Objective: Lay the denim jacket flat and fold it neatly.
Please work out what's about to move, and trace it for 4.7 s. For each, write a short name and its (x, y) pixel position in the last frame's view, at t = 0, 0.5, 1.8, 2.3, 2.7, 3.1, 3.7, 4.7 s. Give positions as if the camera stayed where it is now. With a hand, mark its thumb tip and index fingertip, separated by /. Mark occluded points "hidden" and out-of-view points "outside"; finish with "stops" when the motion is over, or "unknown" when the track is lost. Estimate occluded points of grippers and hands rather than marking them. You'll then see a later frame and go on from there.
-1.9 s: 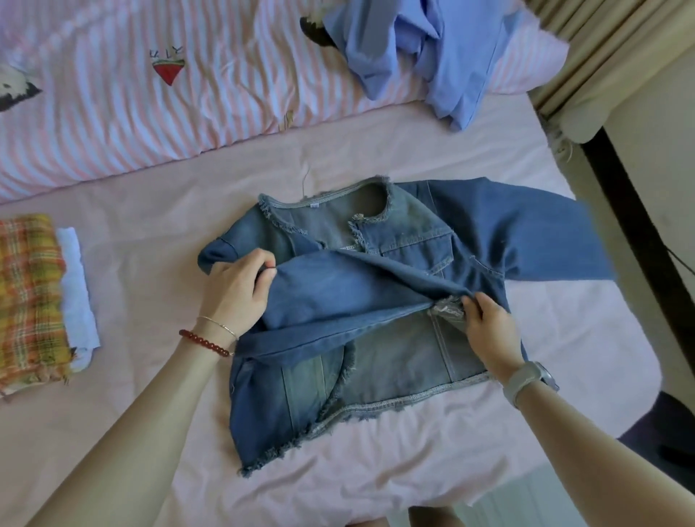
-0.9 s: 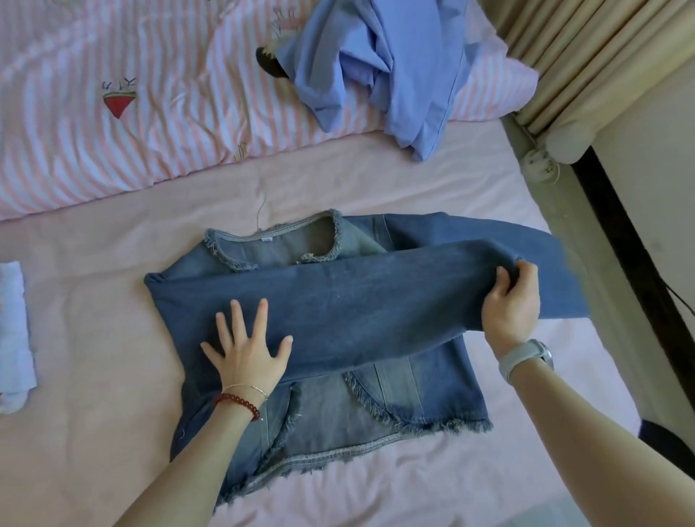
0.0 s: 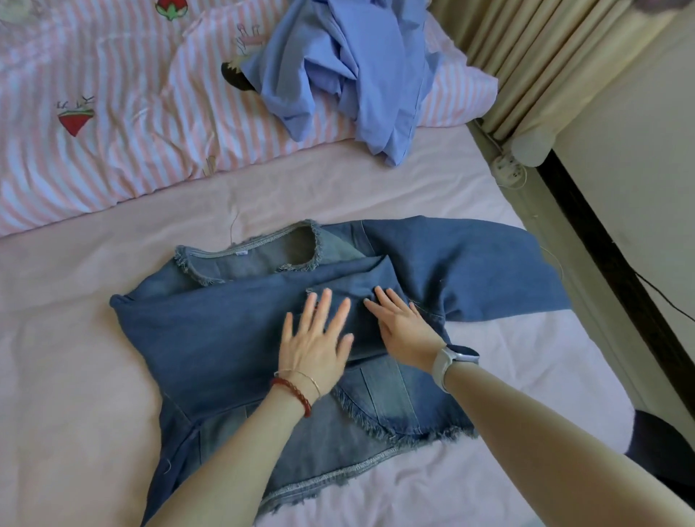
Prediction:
blue denim jacket: (291, 346) (321, 329) (296, 362) (289, 363) (290, 359) (284, 363) (300, 351) (290, 355)
left hand: (345, 331)/(339, 293) (478, 317)/(476, 276) (112, 384)/(127, 393) (43, 384)/(56, 398) (74, 382)/(91, 382) (52, 351)/(74, 368) (216, 363)/(201, 375) (297, 362)/(291, 335)
right hand: (380, 318)/(365, 293) (558, 312)/(558, 311) (312, 381)/(298, 347) (301, 369)/(299, 332) (378, 345)/(391, 304) (364, 346)/(368, 308) (299, 343)/(305, 342) (375, 336)/(387, 332)

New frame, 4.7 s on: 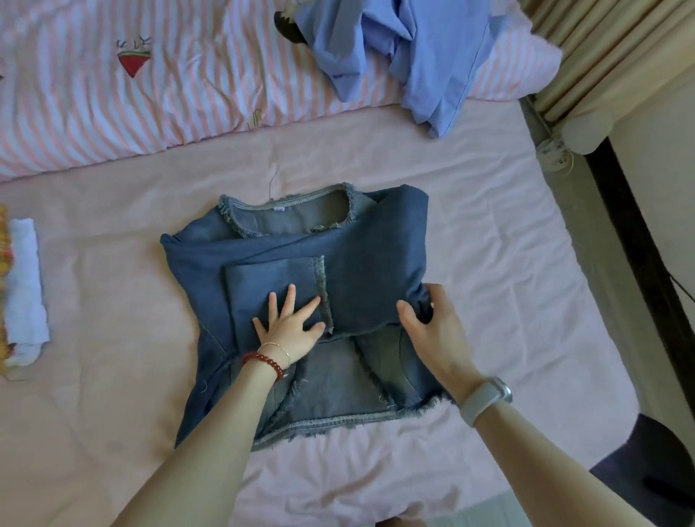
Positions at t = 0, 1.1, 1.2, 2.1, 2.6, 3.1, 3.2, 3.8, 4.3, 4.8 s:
blue denim jacket: (315, 310) (246, 323) (245, 324) (256, 324) (215, 358) (256, 398) (261, 404) (260, 397) (263, 401) (267, 399)
left hand: (322, 316)/(318, 292) (202, 369)/(198, 390) (193, 383)/(189, 404) (278, 336)/(270, 299) (144, 372)/(141, 352) (226, 416)/(223, 364) (231, 451)/(228, 396) (249, 395)/(239, 361) (247, 406)/(233, 369) (237, 400)/(186, 360)
right hand: (399, 301)/(412, 299) (282, 375)/(275, 337) (285, 388)/(274, 347) (260, 224)/(272, 222) (269, 311)/(257, 308) (346, 425)/(305, 431) (348, 421)/(313, 420) (275, 384)/(262, 353) (301, 417)/(282, 385) (300, 377)/(322, 347)

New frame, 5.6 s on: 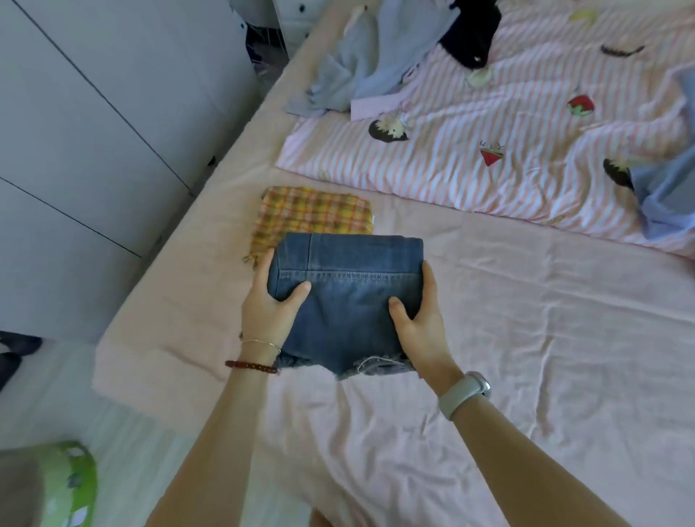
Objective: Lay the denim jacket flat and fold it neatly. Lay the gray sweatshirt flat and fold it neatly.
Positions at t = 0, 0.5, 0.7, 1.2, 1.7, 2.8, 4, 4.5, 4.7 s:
blue denim jacket: (345, 299) (313, 239) (312, 236) (314, 227) stops
gray sweatshirt with black lettering: (375, 54) (375, 54) (375, 54) (375, 54) (375, 54) (375, 54) (375, 54) (365, 26) (333, 6)
left hand: (307, 280)/(273, 245) (292, 244)/(279, 219) (291, 241)/(278, 215) (184, 320)/(171, 284) outside outside (296, 59)/(314, 45) (309, 42)/(311, 42) outside
right hand: (392, 297)/(422, 256) (334, 252)/(348, 230) (333, 250)/(349, 228) (261, 325)/(268, 301) (77, 471)/(95, 439) (16, 166)/(37, 162) (316, 88)/(338, 71) (327, 71)/(324, 63) (302, 44)/(295, 46)

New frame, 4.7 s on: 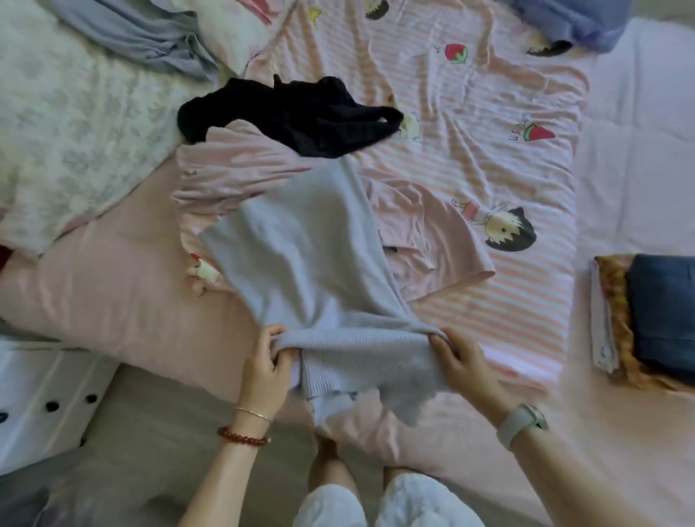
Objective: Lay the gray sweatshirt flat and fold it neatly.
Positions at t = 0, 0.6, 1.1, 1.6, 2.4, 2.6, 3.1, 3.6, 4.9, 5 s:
gray sweatshirt with black lettering: (326, 283) (439, 339) (437, 278) (418, 277) (437, 248) (428, 251) (443, 245) (433, 250) (439, 273) (439, 276)
left hand: (289, 340)/(291, 331) (372, 207)/(367, 204) (389, 191)/(382, 176) (407, 171)/(394, 153) (439, 220)/(444, 197) (422, 280)/(424, 259) (435, 288)/(435, 267) (401, 313)/(382, 288) (362, 331)/(364, 326) (360, 334)/(361, 328)
right hand: (434, 335)/(432, 349) (623, 328)/(620, 281) (570, 240)/(570, 218) (508, 213)/(524, 205) (491, 228)/(500, 210) (450, 293)/(445, 283) (610, 290)/(611, 289) (492, 316)/(498, 311) (517, 387)/(512, 389) (523, 392)/(519, 395)

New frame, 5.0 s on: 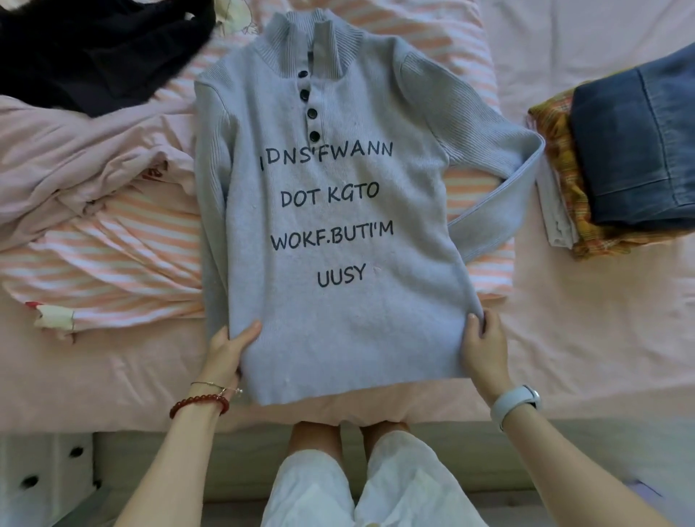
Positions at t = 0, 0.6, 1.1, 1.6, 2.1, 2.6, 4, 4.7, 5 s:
gray sweatshirt with black lettering: (335, 214) (337, 213) (341, 213) (280, 221) (289, 213) (242, 207) (298, 203) (304, 210) (241, 207)
left hand: (262, 323)/(263, 314) (264, 362)/(248, 362) (221, 338)/(221, 346) (1, 302)/(8, 304) (111, 271)/(111, 264) (35, 243)/(25, 250) (125, 141)/(134, 147) (89, 286)/(87, 288) (83, 350)/(103, 306)
right hand: (471, 313)/(467, 318) (466, 331)/(475, 291) (340, 333)/(337, 318) (150, 240)/(163, 205) (157, 240)/(165, 216) (152, 191)/(165, 189) (204, 217)/(194, 183) (162, 248)/(155, 234) (116, 264)/(108, 267)

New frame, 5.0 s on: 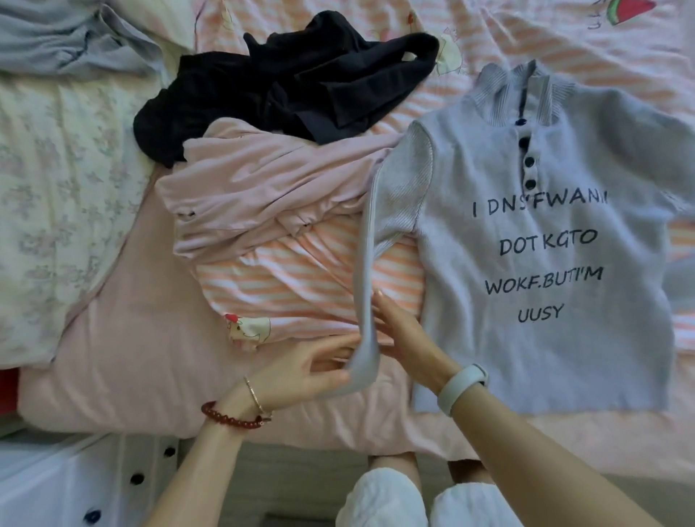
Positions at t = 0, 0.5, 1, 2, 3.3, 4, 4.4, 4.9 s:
gray sweatshirt with black lettering: (545, 256) (551, 255) (546, 254) (516, 253) (538, 252) (544, 249) (536, 262) (520, 246)
left hand: (351, 378)/(366, 336) (400, 261)/(422, 236) (504, 201)/(495, 191) (612, 277)/(613, 234) (517, 344)/(503, 348) (465, 299)/(447, 284) (498, 191)/(488, 149) (466, 107)/(446, 105)
right hand: (368, 293)/(350, 294) (413, 319)/(413, 319) (607, 337)/(613, 342) outside (587, 350)/(574, 333) (564, 310)/(548, 287) (596, 201)/(601, 163) (591, 105)/(595, 79)

